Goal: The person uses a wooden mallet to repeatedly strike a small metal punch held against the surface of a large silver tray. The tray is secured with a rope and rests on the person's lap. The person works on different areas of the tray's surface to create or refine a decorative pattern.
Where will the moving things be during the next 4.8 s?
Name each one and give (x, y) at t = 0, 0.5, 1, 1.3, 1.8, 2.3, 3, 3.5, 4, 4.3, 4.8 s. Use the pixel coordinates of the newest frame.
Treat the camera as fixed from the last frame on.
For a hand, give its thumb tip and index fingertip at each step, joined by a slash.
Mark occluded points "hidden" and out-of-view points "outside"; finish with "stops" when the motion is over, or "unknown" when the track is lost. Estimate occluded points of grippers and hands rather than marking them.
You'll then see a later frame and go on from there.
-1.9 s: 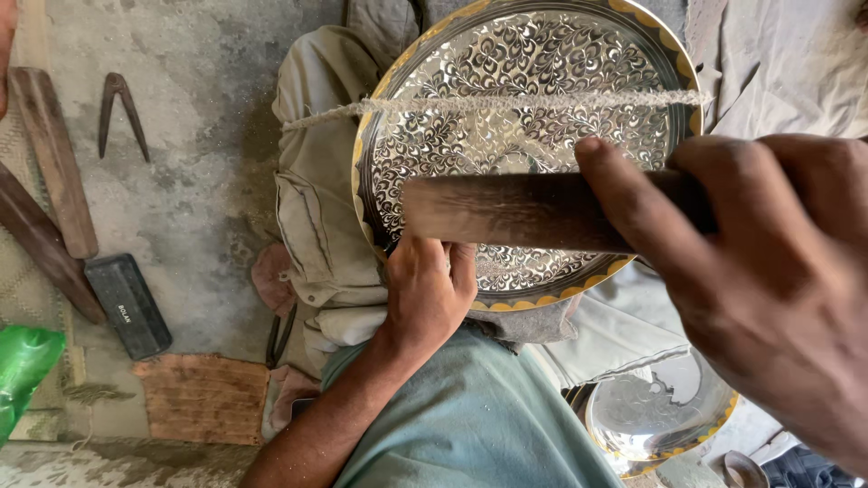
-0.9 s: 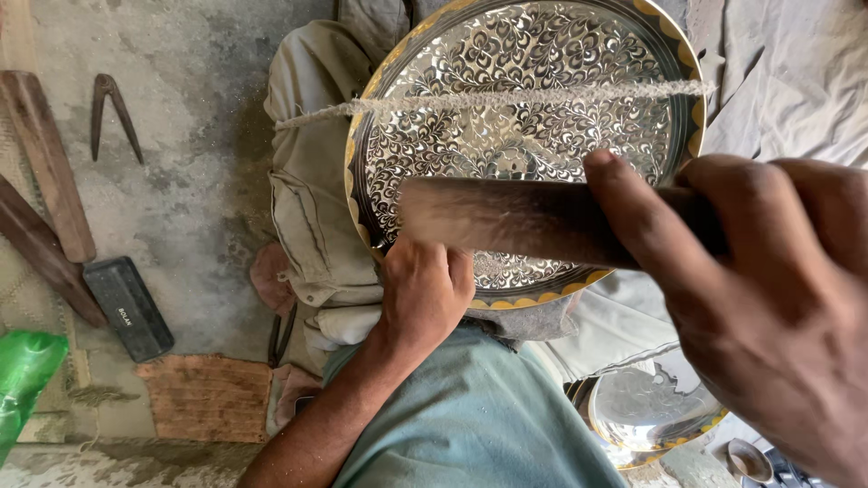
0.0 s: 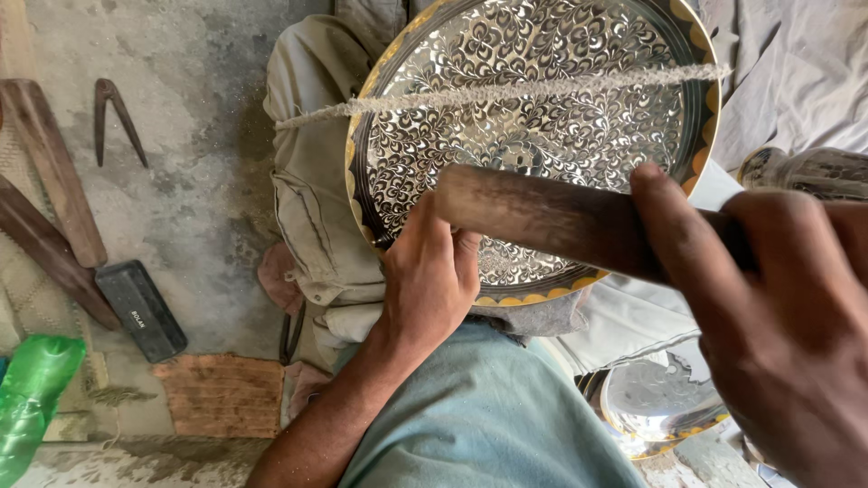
wooden mallet stick: (631, 233) (668, 202) (589, 205) (613, 238) (688, 221) (747, 186) (691, 208) (753, 201) (716, 194) (694, 217) (819, 207)
small metal punch: hidden (456, 197) (439, 230) (430, 246) (500, 197) (499, 192) (503, 199) (509, 199) (515, 200) (511, 205) (511, 191)
left hand: (473, 232)/(459, 217) (485, 208)/(467, 199) (461, 231)/(450, 216) (453, 224)/(446, 215) (512, 217)/(507, 184) (508, 211)/(509, 175) (506, 221)/(505, 188) (511, 225)/(515, 184) (510, 225)/(517, 186) (514, 225)/(528, 183) (516, 215)/(517, 174)
right hand: (724, 266)/(653, 170) (738, 228)/(703, 148) (678, 232)/(626, 127) (694, 266)/(651, 170) (735, 262)/(714, 189) (708, 236)/(756, 161) (699, 224)/(734, 170) (706, 232)/(747, 180) (712, 227)/(738, 176) (722, 218)/(733, 182) (739, 230)/(763, 176)

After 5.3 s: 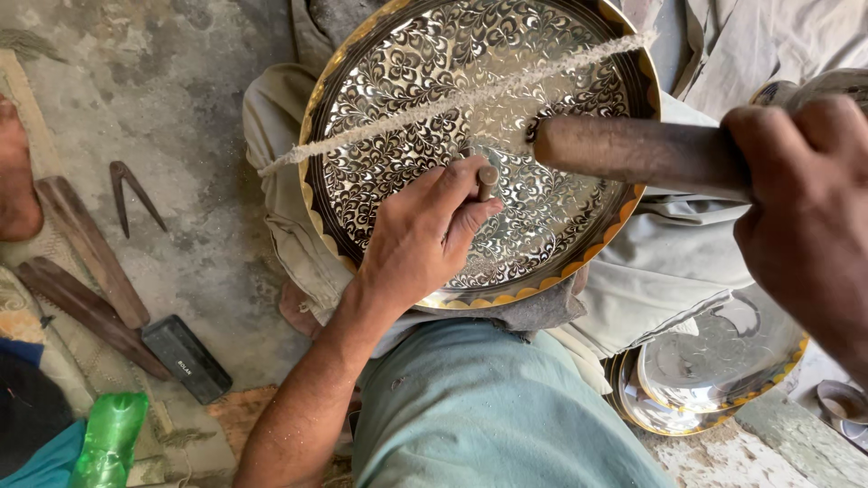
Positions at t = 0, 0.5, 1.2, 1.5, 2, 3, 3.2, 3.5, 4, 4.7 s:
wooden mallet stick: (705, 160) (771, 122) (673, 158) (782, 139) (676, 186) (640, 119) (552, 185) (568, 190) (557, 189) (585, 191)
small metal punch: (486, 183) (484, 178) (487, 190) (493, 183) (481, 193) (437, 219) hidden hidden hidden hidden
left hand: (499, 205)/(487, 165) (498, 202)/(487, 163) (498, 201)/(494, 162) (499, 204)/(498, 162) (491, 205)/(485, 170) (471, 211)/(447, 209) (474, 214)/(450, 212) (477, 225)/(453, 211) (479, 221)/(465, 220) (479, 228)/(473, 227)
right hand: (746, 168)/(737, 134) (739, 157)/(726, 121) (735, 163)/(732, 118) (737, 187)/(740, 149) (704, 203)/(702, 142) (710, 121)/(617, 73) (632, 191)/(562, 116) (637, 190)/(560, 112) (636, 177)/(554, 111) (637, 190)/(554, 123)

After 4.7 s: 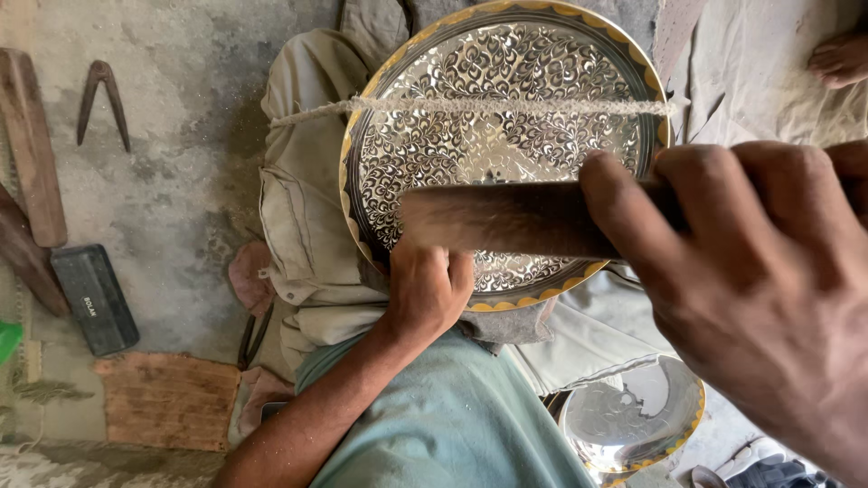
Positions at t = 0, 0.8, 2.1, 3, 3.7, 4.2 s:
wooden mallet stick: (597, 218) (577, 239) (562, 220) (591, 201) (571, 229) (596, 210)
left hand: (460, 244)/(455, 242) (463, 244)/(461, 221) (457, 239)/(448, 248) (457, 245)/(455, 243) stops
right hand: (635, 231)/(593, 152) (660, 232)/(620, 169) (596, 221)/(567, 154) (640, 214)/(604, 157) (630, 210)/(598, 135) (635, 224)/(605, 162)

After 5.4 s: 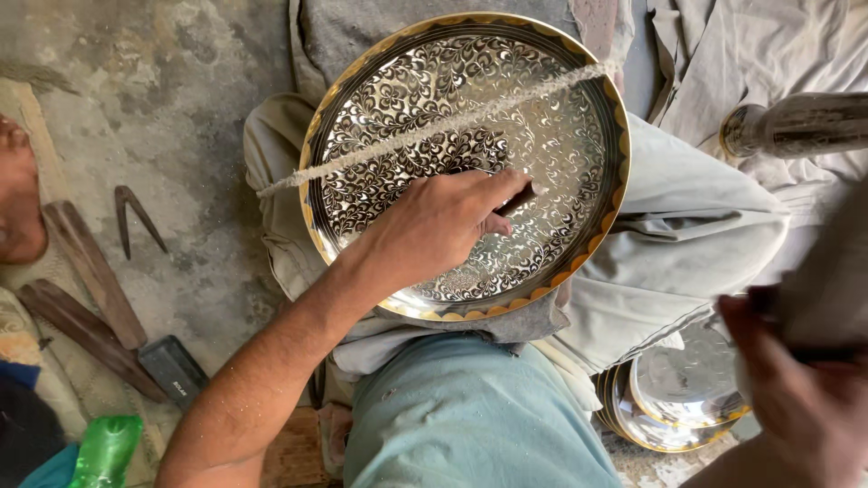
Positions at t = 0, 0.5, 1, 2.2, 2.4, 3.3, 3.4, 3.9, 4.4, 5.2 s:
wooden mallet stick: (827, 285) (681, 256) (649, 245) (531, 156) (509, 147) (543, 168) (513, 170) (498, 171) (495, 152) (585, 164)
small metal punch: (515, 199) (478, 190) (374, 221) (446, 210) (446, 201) (449, 208) (448, 208) (447, 211) (445, 213) hidden
left hand: (507, 219)/(523, 183) (479, 212)/(488, 179) (409, 244)/(381, 217) (477, 203)/(457, 203) (478, 207)/(460, 208) (480, 207)/(465, 199) (480, 207)/(466, 201) (477, 211)/(464, 207) stops
right hand: (722, 299)/(748, 290) (636, 291)/(671, 273) (622, 273)/(637, 262) (586, 144)/(573, 96) (597, 156)/(590, 115) (597, 152)/(601, 130) (576, 154)/(582, 125) (583, 160)/(587, 134) (572, 216)/(595, 118) (583, 142)/(587, 122)

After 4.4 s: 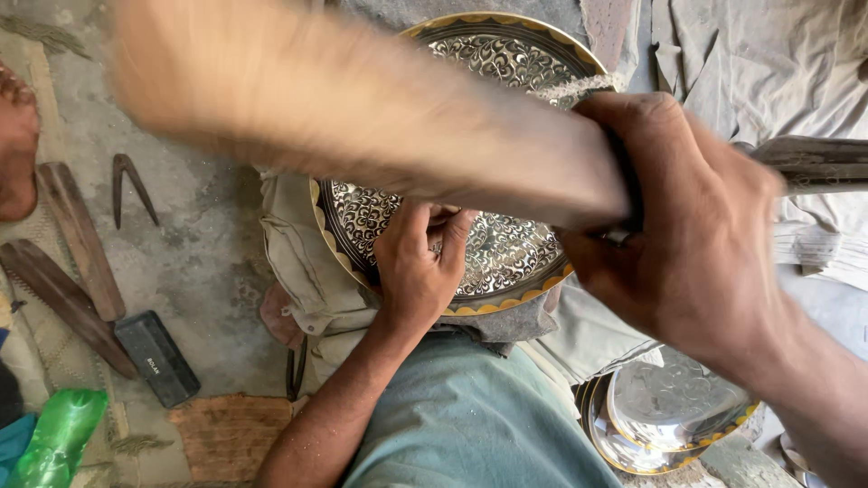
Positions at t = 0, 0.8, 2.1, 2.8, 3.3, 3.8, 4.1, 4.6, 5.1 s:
wooden mallet stick: (502, 149) (586, 171) (662, 265) (632, 313) (643, 310) (676, 319) (619, 329) (616, 334) (602, 329)
small metal punch: (445, 210) hidden (498, 223) (526, 246) (527, 243) (529, 245) (516, 247) (521, 250) (513, 249)
left hand: (476, 207)/(459, 207) (471, 212)/(457, 208) (502, 241)/(506, 215) (507, 262)/(535, 234) (507, 264)/(531, 232) (508, 262)/(537, 233) (504, 261)/(535, 234) (497, 263)/(525, 238) (498, 266)/(523, 237)
right hand: (569, 218)/(599, 124) (585, 151)/(591, 130) (693, 296)/(735, 242) (621, 328)/(656, 294) (630, 329)/(666, 294) (617, 332)/(662, 304) (610, 345)/(647, 314) (598, 357)/(624, 323) (604, 342)/(636, 317)

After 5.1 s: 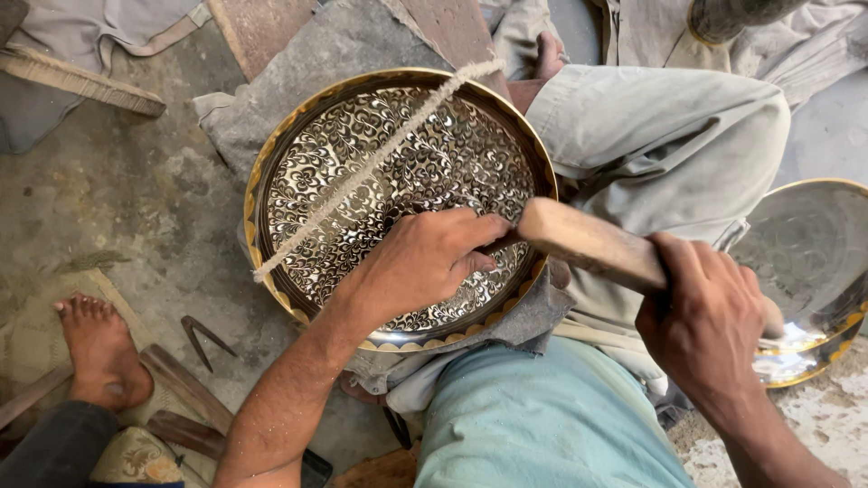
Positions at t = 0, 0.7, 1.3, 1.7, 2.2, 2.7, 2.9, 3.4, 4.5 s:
wooden mallet stick: (644, 264) (661, 220) (658, 211) (657, 212) (678, 218) (675, 206) (666, 178) (618, 176) (658, 180)
small metal punch: (503, 240) (494, 224) (496, 225) (502, 225) (501, 227) (455, 209) (455, 219) (456, 220) (457, 209)
left hand: (499, 262)/(507, 224) (496, 248)/(496, 211) (500, 248)/(501, 216) (499, 249)/(500, 218) (494, 252)/(501, 214) (476, 240)/(464, 204) (475, 239)/(462, 208) (473, 240)/(458, 219) (469, 225)/(461, 205)
right hand: (654, 276)/(672, 236) (665, 247)/(675, 188) (655, 231)/(662, 181) (652, 240)/(660, 188) (655, 244)/(662, 195) (691, 216)/(693, 184) (697, 193)/(690, 151) (643, 190)/(646, 146) (656, 185)/(656, 155)

